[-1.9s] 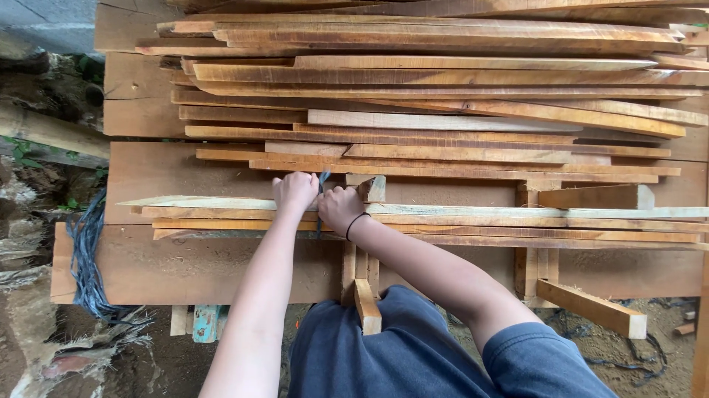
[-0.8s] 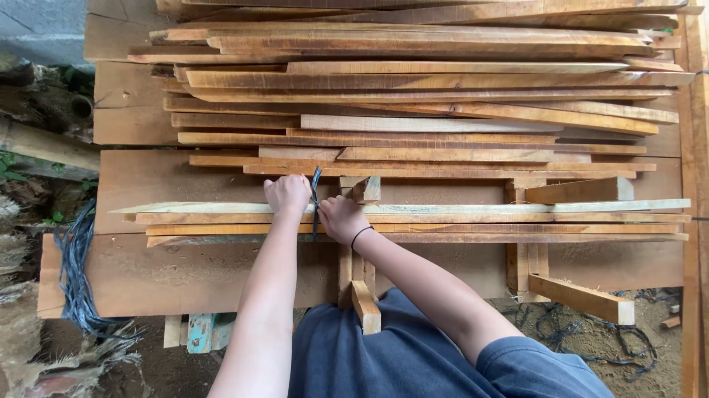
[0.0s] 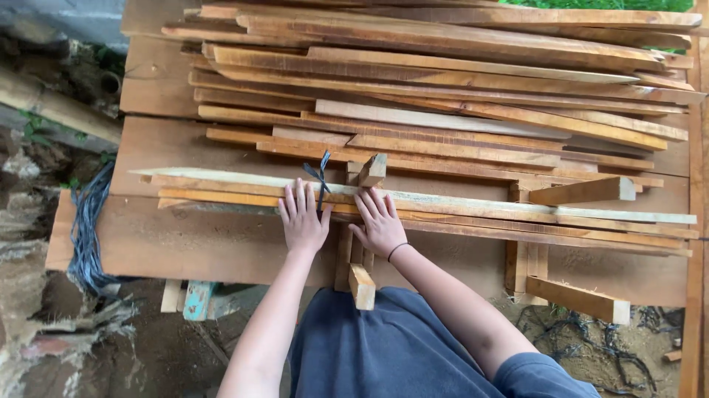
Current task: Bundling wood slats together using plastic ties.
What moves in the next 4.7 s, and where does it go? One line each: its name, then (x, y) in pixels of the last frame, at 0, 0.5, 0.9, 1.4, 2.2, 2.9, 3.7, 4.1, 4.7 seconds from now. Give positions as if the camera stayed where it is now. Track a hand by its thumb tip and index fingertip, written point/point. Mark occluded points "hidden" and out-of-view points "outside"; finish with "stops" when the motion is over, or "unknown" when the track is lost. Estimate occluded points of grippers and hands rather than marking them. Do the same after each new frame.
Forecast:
bundle of wood slats: (408, 214) (401, 209) (397, 204) stops
dark plastic tie: (322, 182) (318, 180) (306, 180) stops
dark plastic tie: hidden hidden hidden hidden hidden (93, 227) (276, 206) (395, 218) (438, 287)
left hand: (330, 207)/(309, 185) (329, 200)/(305, 181) (276, 207)/(275, 201) (98, 275)/(105, 272) (86, 261)/(78, 259) (104, 244)/(91, 247) (243, 176)/(254, 178) (371, 189)/(369, 187) (434, 212)/(426, 207)
right hand: (350, 226)/(356, 194) (351, 232)/(353, 192) (322, 202)/(318, 189) (138, 244)/(141, 234) (113, 261)/(120, 253) (83, 221)/(101, 217) (260, 166)/(257, 174) (394, 187)/(384, 190) (451, 259)/(446, 259)

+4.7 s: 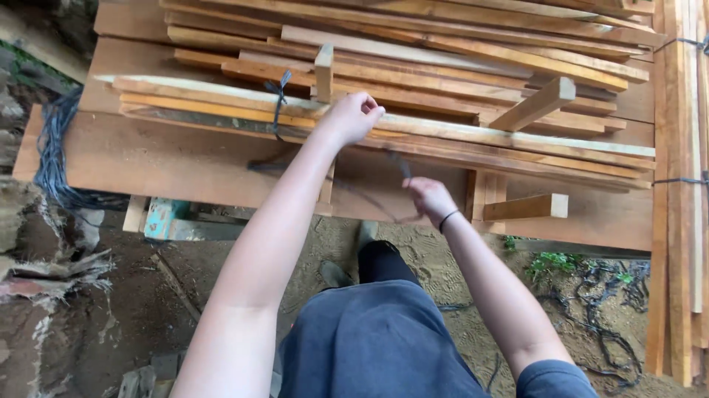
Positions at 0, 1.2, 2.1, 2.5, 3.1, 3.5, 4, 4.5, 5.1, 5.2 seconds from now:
bundle of wood slats: (371, 133) (376, 167) (393, 142) (387, 143) stops
dark plastic tie: (397, 210) (376, 235) (406, 210) (423, 179) (426, 142) (430, 130) (436, 140) (420, 122) (420, 134) (422, 134)
left hand: (380, 112)/(376, 113) (402, 157)/(395, 166) (424, 137)/(421, 138) (425, 129)/(422, 137) (420, 132)/(420, 142) (421, 123)/(425, 132) (417, 115)/(423, 122) (431, 114)/(436, 121) (423, 127)/(420, 142) (423, 128)/(418, 143)
right hand: (409, 182)/(404, 183) (387, 229)/(385, 230) (413, 180)/(404, 201) (429, 177)/(422, 186) (456, 81)/(440, 92) (437, 136)/(442, 130) (436, 144)/(434, 141) (416, 140)/(415, 143) (426, 126)/(421, 139) (427, 127)/(422, 136)

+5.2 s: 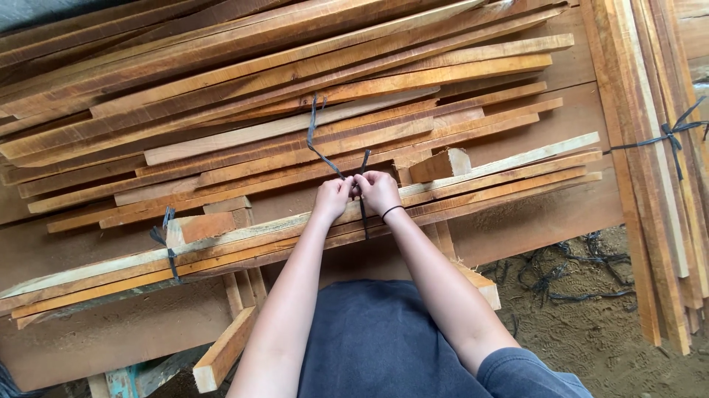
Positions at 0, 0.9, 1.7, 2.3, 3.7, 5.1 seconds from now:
dark plastic tie: (354, 186) (354, 191) (357, 179) (356, 200) (351, 184) (362, 192)
left hand: (353, 179)/(355, 194) (355, 183)/(352, 186) (355, 173)/(361, 178) (358, 164)/(363, 174) (347, 160)/(356, 168) (355, 194)/(356, 192)
right hand: (355, 178)/(356, 187) (361, 195)/(358, 194) (360, 181)/(357, 191) (355, 217)/(358, 221) (350, 194)/(353, 190) (357, 197)/(362, 190)

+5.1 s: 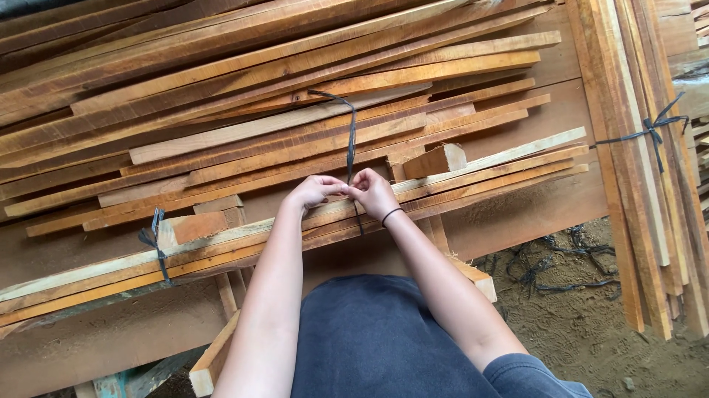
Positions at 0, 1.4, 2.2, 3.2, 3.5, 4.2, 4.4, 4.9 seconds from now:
left hand: (345, 190)/(345, 188) (345, 186)/(346, 185) (345, 183)/(341, 183) (344, 180)/(341, 183) (344, 180)/(341, 184) (344, 177)/(339, 181) (342, 173)/(338, 177) (299, 168)/(298, 180)
right hand: (347, 193)/(351, 186) (355, 187)/(358, 187) (359, 213)/(365, 216) (361, 201)/(359, 199) (358, 201)/(356, 199) (356, 214)/(357, 215) (362, 210)/(359, 210) (368, 165)/(369, 168)

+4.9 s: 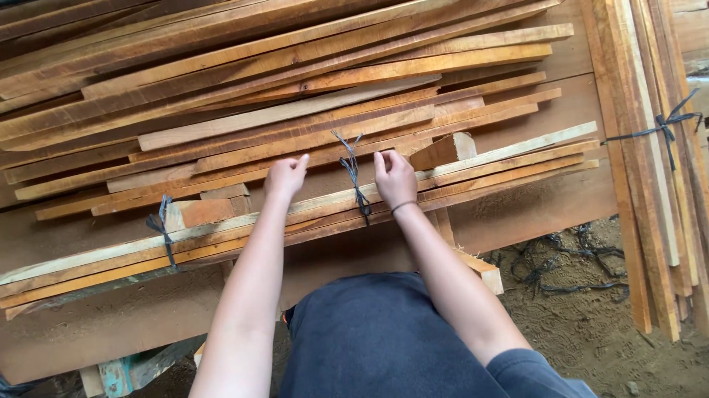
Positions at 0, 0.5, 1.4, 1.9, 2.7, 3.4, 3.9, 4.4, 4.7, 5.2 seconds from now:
bundle of wood slats: (316, 220) (318, 221) (334, 245) (330, 244) (335, 242) (343, 245) (334, 245) (334, 248) (324, 229) (328, 224)
dark plastic tie: (165, 233) (171, 238) (192, 310) (193, 312) (193, 309) (203, 311) (193, 301) (193, 303) (182, 292) (199, 276)
dark plastic tie: (358, 190) (362, 189) (386, 235) (385, 234) (391, 231) (394, 231) (390, 231) (384, 240) (389, 268) (385, 254)
left hand: (307, 159)/(305, 172) (302, 188)/(291, 205) (318, 236)/(314, 234) (316, 233)/(310, 234) (323, 232)/(314, 234) (323, 242)/(319, 234) (297, 243)/(306, 246) (272, 250)/(295, 263) (274, 236)/(288, 234) (286, 230)/(289, 244)
right hand: (375, 156)/(377, 160) (358, 169)/(388, 185) (399, 220)/(400, 211) (394, 207)/(402, 207) (399, 207)/(405, 209) (402, 207)/(406, 210) (380, 202)/(390, 207) (342, 261)/(360, 234) (346, 246)/(347, 195) (347, 236)/(347, 188)

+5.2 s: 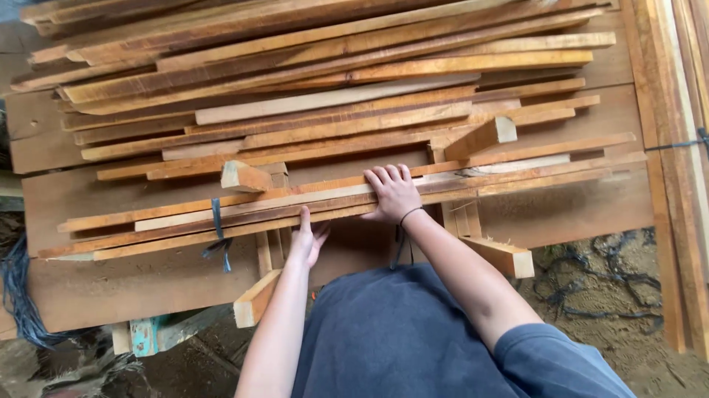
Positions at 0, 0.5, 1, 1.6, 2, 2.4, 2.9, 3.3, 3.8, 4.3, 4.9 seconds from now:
bundle of wood slats: (346, 203) (344, 199) (345, 193) (346, 218) (348, 223) (354, 222) (348, 223) (347, 193) (339, 201) (336, 203) (334, 197)
dark plastic tie: (219, 234) (215, 232) (214, 225) (206, 242) (207, 248) (213, 246) (205, 247) (190, 202) (209, 196) (205, 202) (203, 196)
dark plastic tie: (398, 238) (395, 217) (393, 215) (394, 215) (396, 228) (402, 223) (399, 227) (384, 148) (388, 152) (382, 155) (384, 174)
left hand: (304, 204)/(305, 222) (341, 178)/(345, 188) (326, 161)/(318, 182) (330, 205)/(321, 207) (319, 213)/(325, 215) (314, 236)/(318, 252) (299, 213)/(305, 227) (298, 199)/(303, 203) (311, 202)/(312, 212) (309, 205)/(313, 215) (262, 228)/(292, 220)
right hand: (363, 218)/(367, 171) (378, 154)/(389, 153) (382, 148)/(403, 168) (395, 195)/(406, 196) (385, 197)/(403, 207) (359, 204)/(377, 198) (358, 232)/(376, 204) (362, 215)/(372, 162) (366, 218)/(370, 171) (362, 221)/(368, 177) (396, 139)/(402, 159)

